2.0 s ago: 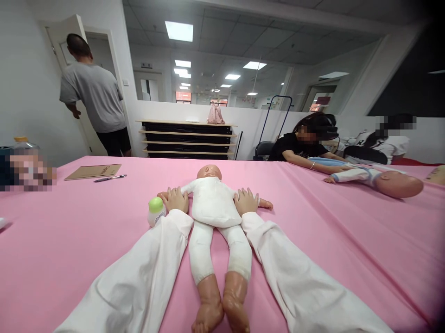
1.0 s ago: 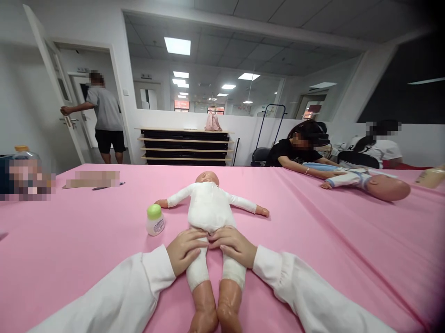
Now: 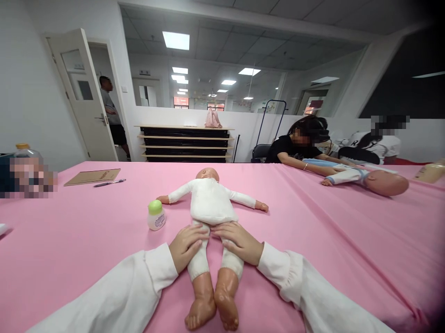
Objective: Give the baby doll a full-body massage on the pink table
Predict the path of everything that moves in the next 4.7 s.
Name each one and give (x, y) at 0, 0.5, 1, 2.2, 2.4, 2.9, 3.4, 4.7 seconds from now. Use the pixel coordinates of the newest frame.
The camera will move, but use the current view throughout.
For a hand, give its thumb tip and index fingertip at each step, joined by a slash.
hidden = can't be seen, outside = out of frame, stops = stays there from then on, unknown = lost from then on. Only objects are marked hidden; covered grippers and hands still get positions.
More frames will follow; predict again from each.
left hand: (202, 244)/(210, 241) (202, 244)/(209, 233) (203, 248)/(211, 237) (200, 258)/(208, 266) (190, 242)/(198, 253) (191, 246)/(200, 257) (189, 248)/(197, 257) (185, 229)/(176, 250)
right hand: (222, 244)/(211, 238) (222, 249)/(211, 245) (221, 253)/(210, 244) (229, 274)/(214, 267) (235, 232)/(216, 239) (233, 236)/(217, 244) (234, 234)/(216, 237) (255, 257)/(229, 253)

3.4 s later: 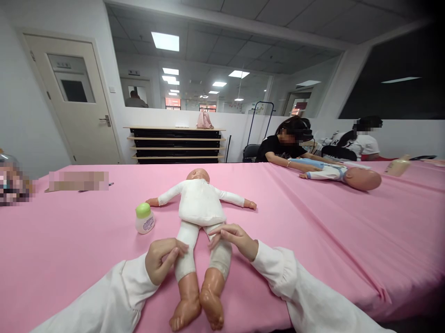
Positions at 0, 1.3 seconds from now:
left hand: (176, 248)/(185, 257) (172, 230)/(164, 251)
right hand: (221, 231)/(204, 235) (239, 253)/(216, 250)

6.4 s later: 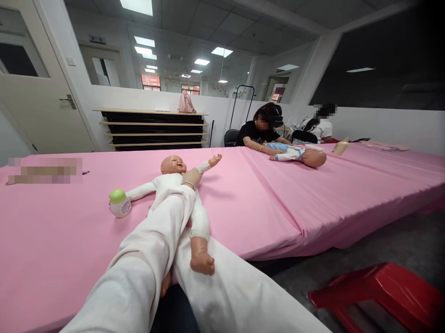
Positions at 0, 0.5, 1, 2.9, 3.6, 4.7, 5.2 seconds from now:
baby doll with white cloth body: hidden hidden (171, 190) (259, 178) stops

